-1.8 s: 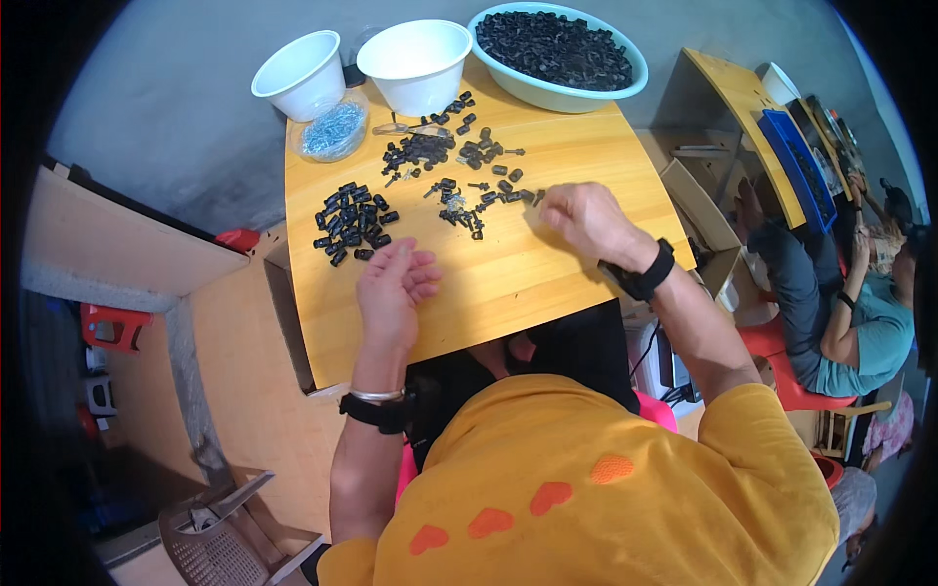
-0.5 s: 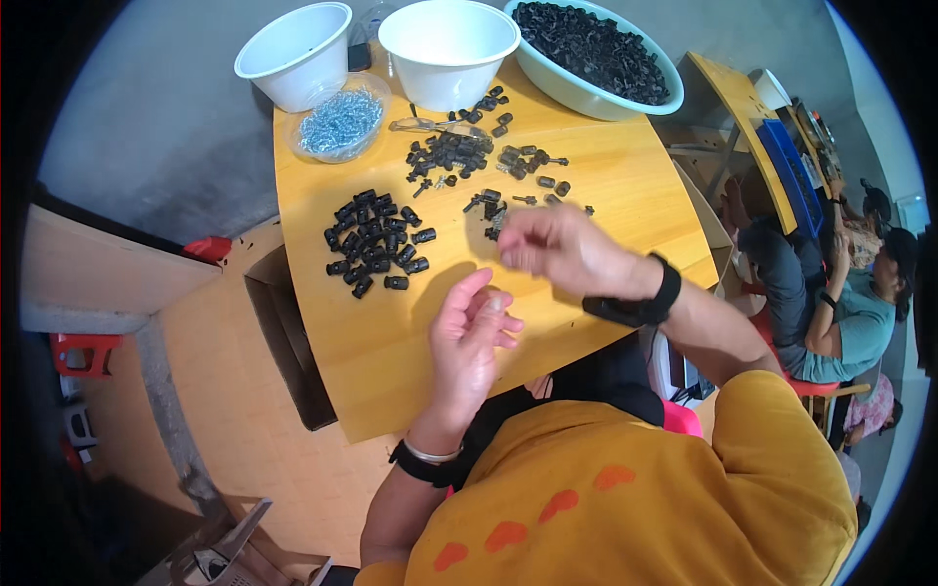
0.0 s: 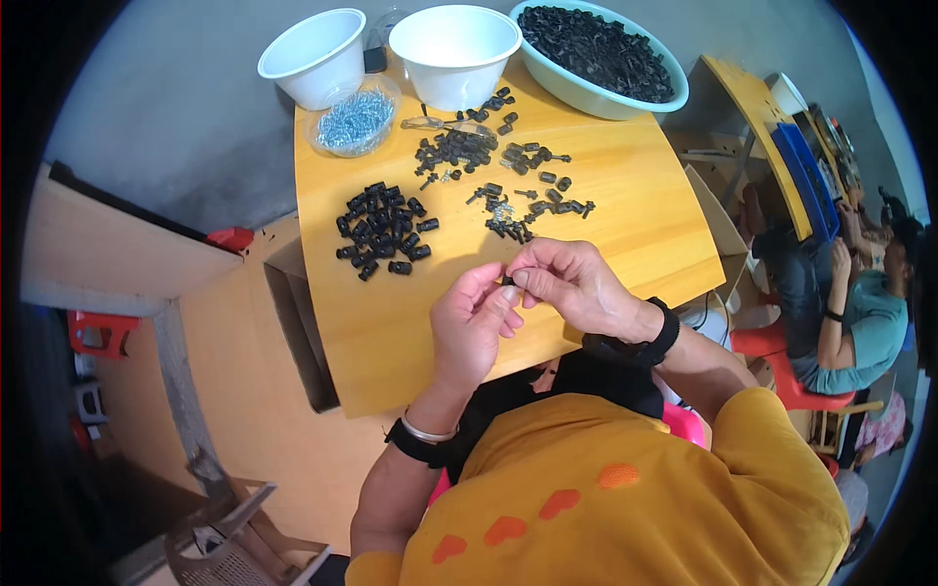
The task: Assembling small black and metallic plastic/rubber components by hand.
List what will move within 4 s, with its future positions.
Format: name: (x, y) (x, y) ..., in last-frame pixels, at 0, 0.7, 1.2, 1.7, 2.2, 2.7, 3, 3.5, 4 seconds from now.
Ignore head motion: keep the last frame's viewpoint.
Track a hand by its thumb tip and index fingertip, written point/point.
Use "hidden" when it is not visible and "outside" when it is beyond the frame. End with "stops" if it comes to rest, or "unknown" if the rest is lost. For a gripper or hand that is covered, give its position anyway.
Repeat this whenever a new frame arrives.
black cylindrical plastic housing: (507, 278) (481, 270) (485, 276) (483, 274) (482, 277) (481, 276) (480, 279) (502, 279) (516, 295)
small metal spring: hidden hidden hidden hidden hidden hidden hidden (514, 269) (522, 291)
left hand: (503, 290)/(510, 274) (485, 274)/(486, 262) (487, 282)/(489, 270) (486, 281)/(488, 270) (486, 282)/(485, 270) (485, 281)/(485, 269) (486, 284)/(485, 272) (506, 286)/(505, 272) (522, 303)/(519, 290)
right hand: (520, 278)/(515, 282) (604, 217)/(604, 216) (512, 160)/(510, 155) (509, 135)/(510, 133) (527, 142)/(525, 142) (535, 170)/(529, 168) (527, 174)/(527, 169) (529, 270)/(531, 266) (531, 296)/(527, 289)

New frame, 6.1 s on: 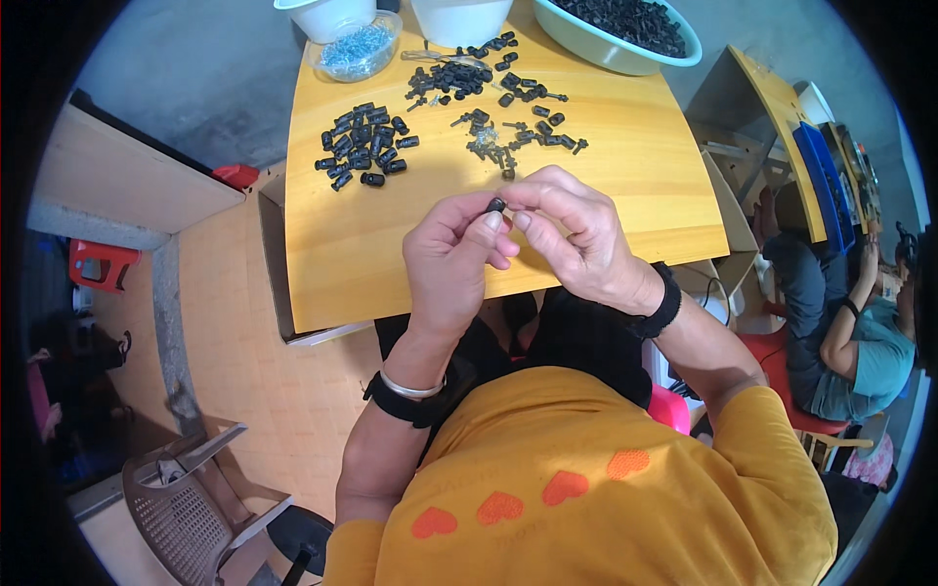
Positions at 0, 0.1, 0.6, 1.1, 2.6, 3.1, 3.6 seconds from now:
small black plunger pin: hidden hidden hidden hidden hidden (501, 181) (496, 201)
left hand: (494, 214)/(501, 203) (496, 215)/(504, 204) (505, 218)/(515, 205) (497, 220)/(508, 212) (481, 198)/(489, 191) (491, 203)/(497, 192) (494, 216)/(500, 204)
right hand: (529, 215)/(515, 204) (530, 215)/(516, 204) (528, 206)/(525, 205) (521, 231)/(513, 216) (523, 95)/(522, 96) (516, 177)/(512, 179) (509, 202)/(507, 198)

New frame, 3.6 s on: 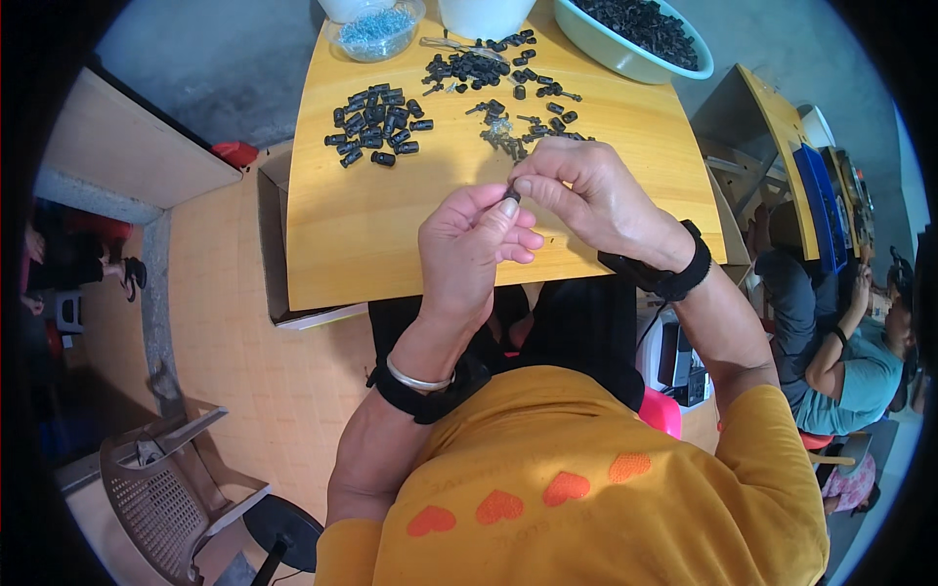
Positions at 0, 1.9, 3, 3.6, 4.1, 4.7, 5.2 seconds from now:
left hand: (507, 201)/(513, 191) (503, 208)/(516, 213) (359, 114)/(368, 120) (450, 145)/(450, 142) (466, 169)/(469, 165) (471, 175)/(475, 172) (473, 178)/(476, 174)
right hand: (525, 187)/(522, 184) (507, 235)/(515, 203) (564, 82)/(556, 75) (552, 75)/(547, 74) (543, 82)/(545, 84) (582, 90)/(572, 82) (561, 97)/(558, 84)

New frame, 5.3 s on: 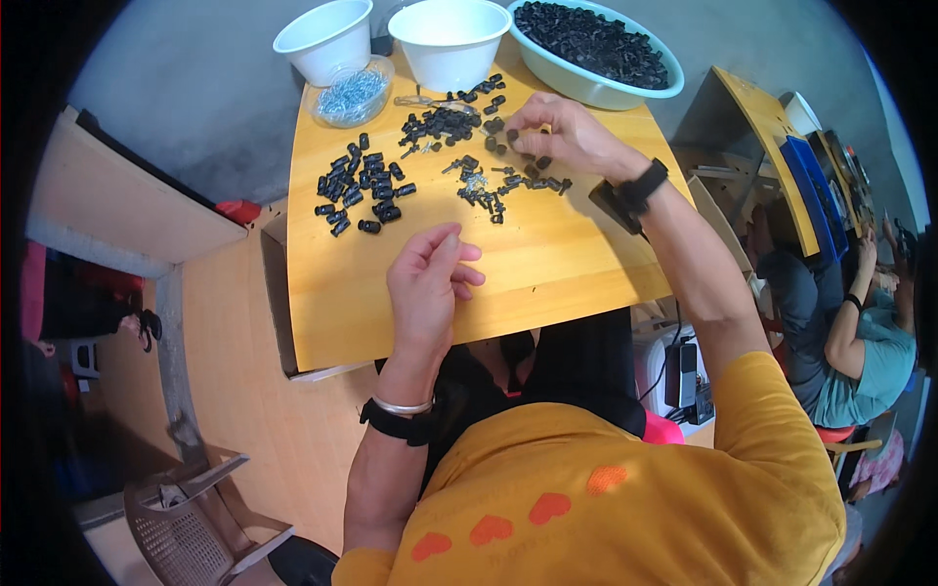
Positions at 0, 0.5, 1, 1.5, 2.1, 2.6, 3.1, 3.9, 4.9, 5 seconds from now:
black cylindrical plastic housing: (511, 136) (475, 235) (473, 246) (487, 250) (459, 242) stops
left hand: (452, 235)/(458, 229) (457, 233)/(473, 223) (453, 236)/(467, 230) (492, 256)/(493, 243) (458, 249)/(462, 238) (466, 252)/(469, 244) (464, 250)/(469, 240) stops
right hand: (526, 144)/(519, 130) (492, 252)/(481, 225) (489, 254)/(483, 243) (497, 243)/(500, 259) (533, 153)/(530, 152) (499, 129)/(499, 126) (490, 129)/(495, 125) (479, 222)/(472, 220) (558, 124)/(561, 121) (550, 126)/(557, 127)

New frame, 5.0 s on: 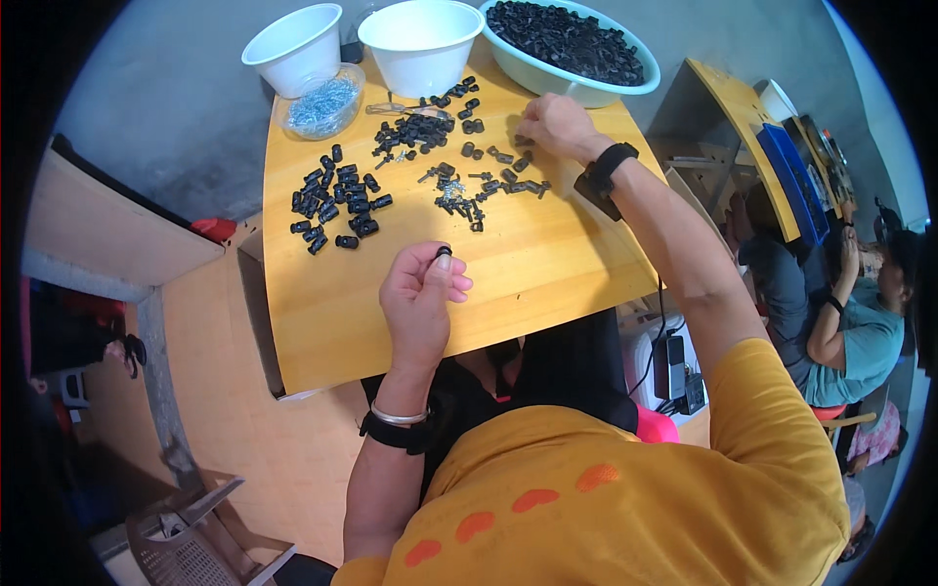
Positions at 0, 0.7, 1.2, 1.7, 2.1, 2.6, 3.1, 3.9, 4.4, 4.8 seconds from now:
black cylindrical plastic housing: (444, 252) (454, 248) (477, 264) (473, 270) (477, 271) (476, 273) (475, 284) stops
small black plunger pin: hidden (499, 187) (476, 251) (475, 262) (475, 264) (475, 264) (473, 274) (468, 270) (468, 276) hidden
left hand: (445, 256)/(448, 249) (449, 253)/(456, 244) (473, 269)/(480, 262) (464, 272)/(476, 261) (466, 273)/(479, 263) (465, 272)/(479, 269) (463, 275)/(475, 278) (456, 272)/(471, 277) (463, 278)/(480, 286) (463, 277)/(477, 282)
right hand: (526, 127)/(532, 128) (505, 176)/(506, 177) (488, 247)/(484, 249) (487, 258)/(488, 259) (487, 261)/(489, 259) (482, 295)/(486, 266) (483, 302)/(481, 273) (472, 298)/(476, 269) (476, 305)/(478, 280) (475, 300)/(477, 280)

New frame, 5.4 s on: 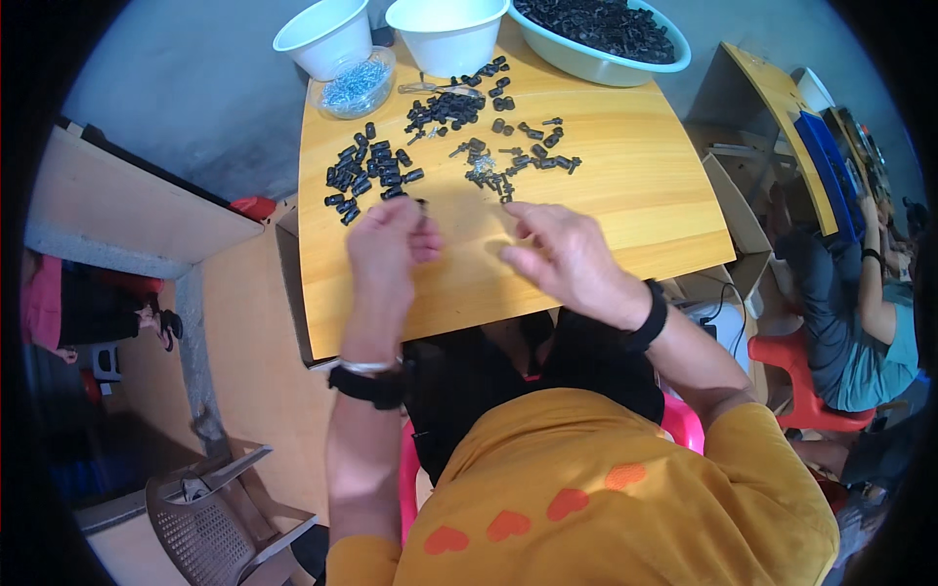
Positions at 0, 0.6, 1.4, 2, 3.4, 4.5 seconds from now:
black cylindrical plastic housing: hidden (502, 103) (491, 241) (455, 213) (490, 234) (481, 220)
left hand: (414, 204)/(422, 208) (385, 179)/(389, 176) (482, 236)/(493, 236) (454, 217)/(459, 211) (486, 237)/(497, 229) (477, 225)/(487, 223)
right hand: (513, 247)/(518, 215) (523, 120)/(520, 117) (497, 256)/(496, 238) (473, 106)/(472, 104) (501, 204)/(493, 198) (522, 195)/(507, 184)

